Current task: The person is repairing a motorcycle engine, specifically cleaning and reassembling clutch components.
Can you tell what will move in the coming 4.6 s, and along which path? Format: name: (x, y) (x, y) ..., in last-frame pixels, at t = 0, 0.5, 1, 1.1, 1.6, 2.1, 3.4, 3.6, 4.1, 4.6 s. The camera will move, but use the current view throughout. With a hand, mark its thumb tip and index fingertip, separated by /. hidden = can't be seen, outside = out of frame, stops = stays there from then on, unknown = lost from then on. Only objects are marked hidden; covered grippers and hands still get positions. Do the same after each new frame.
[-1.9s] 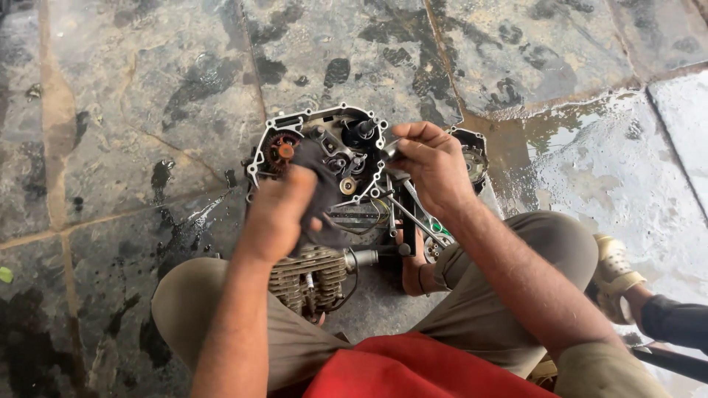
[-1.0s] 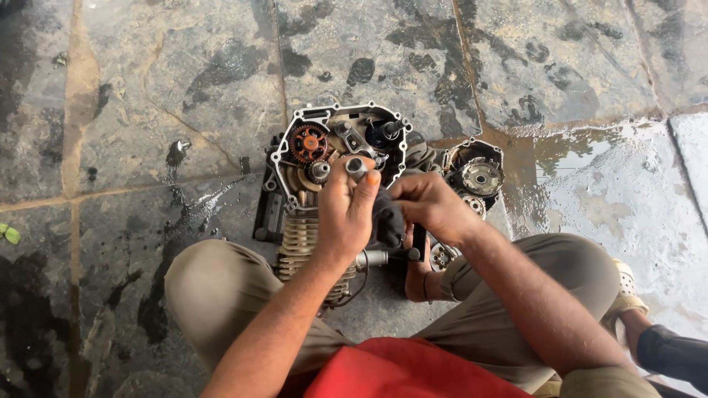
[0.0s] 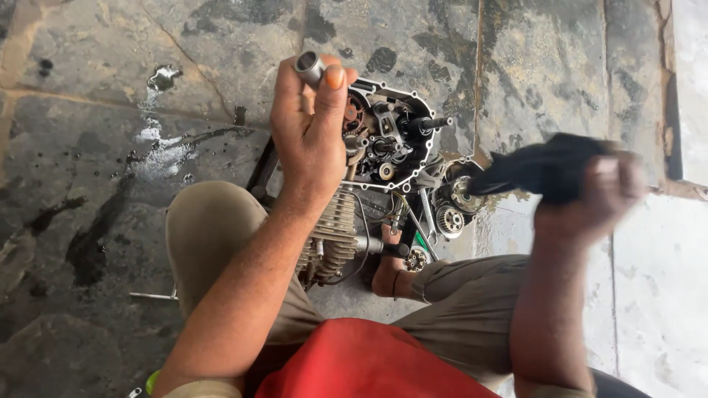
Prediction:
black cloth rag: (548, 168) hidden hidden hidden (378, 148) (394, 136) (372, 159) (372, 155) (374, 144) (379, 155)
steel cylindrical bushing: (311, 67) (306, 65) (331, 70) (332, 74) (334, 67) (322, 71) (284, 60) (289, 58) (284, 59) (281, 66)
left hand: (329, 78)/(335, 77) (328, 75)/(331, 71) (353, 81)/(356, 72) (355, 83)/(354, 72) (356, 78)/(360, 72) (345, 78)/(346, 72) (305, 62)/(309, 60) (314, 62)/(315, 62) (312, 63)/(310, 60) (307, 65)/(307, 66)
right hand: (590, 164)/(587, 165) (386, 158)/(378, 151) (389, 157)/(386, 150) (385, 164)/(390, 165) (387, 151)/(401, 139) (399, 162)/(387, 149) (387, 155)/(375, 143) (383, 145)/(374, 142) (382, 158)/(381, 154) (390, 132)/(390, 135)

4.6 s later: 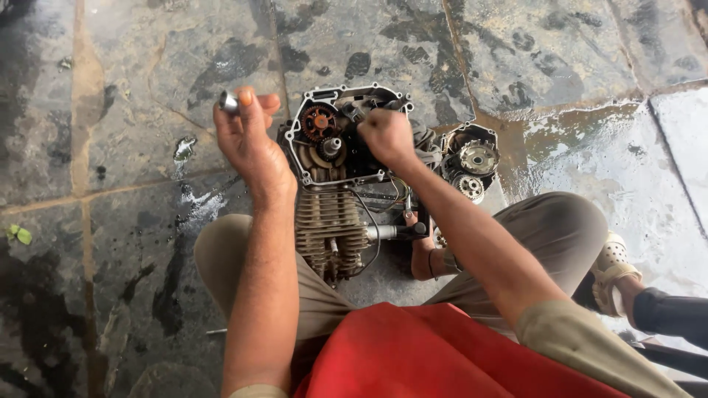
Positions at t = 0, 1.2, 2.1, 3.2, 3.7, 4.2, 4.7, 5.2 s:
black cloth rag: (363, 149) (364, 164) (377, 113) (356, 133) (348, 130) (393, 126) (364, 159) (361, 123)
steel cylindrical bushing: (229, 102) (223, 102) (218, 97) (214, 96) (216, 100) (208, 97) (210, 101) (215, 92)
left hand: (246, 93)/(252, 95) (236, 95)/(246, 92) (231, 91)/(243, 89) (226, 90)/(238, 88) (228, 94)/(240, 92) (220, 92)/(234, 88) (221, 96)/(234, 92) (226, 88)/(244, 88)
right hand: (365, 125)/(367, 128) (382, 160)/(378, 156) (370, 145)/(366, 133) (363, 134)/(356, 123) (362, 135)/(356, 128) (402, 117)/(406, 99) (359, 145)/(365, 133) (363, 123)/(359, 105)

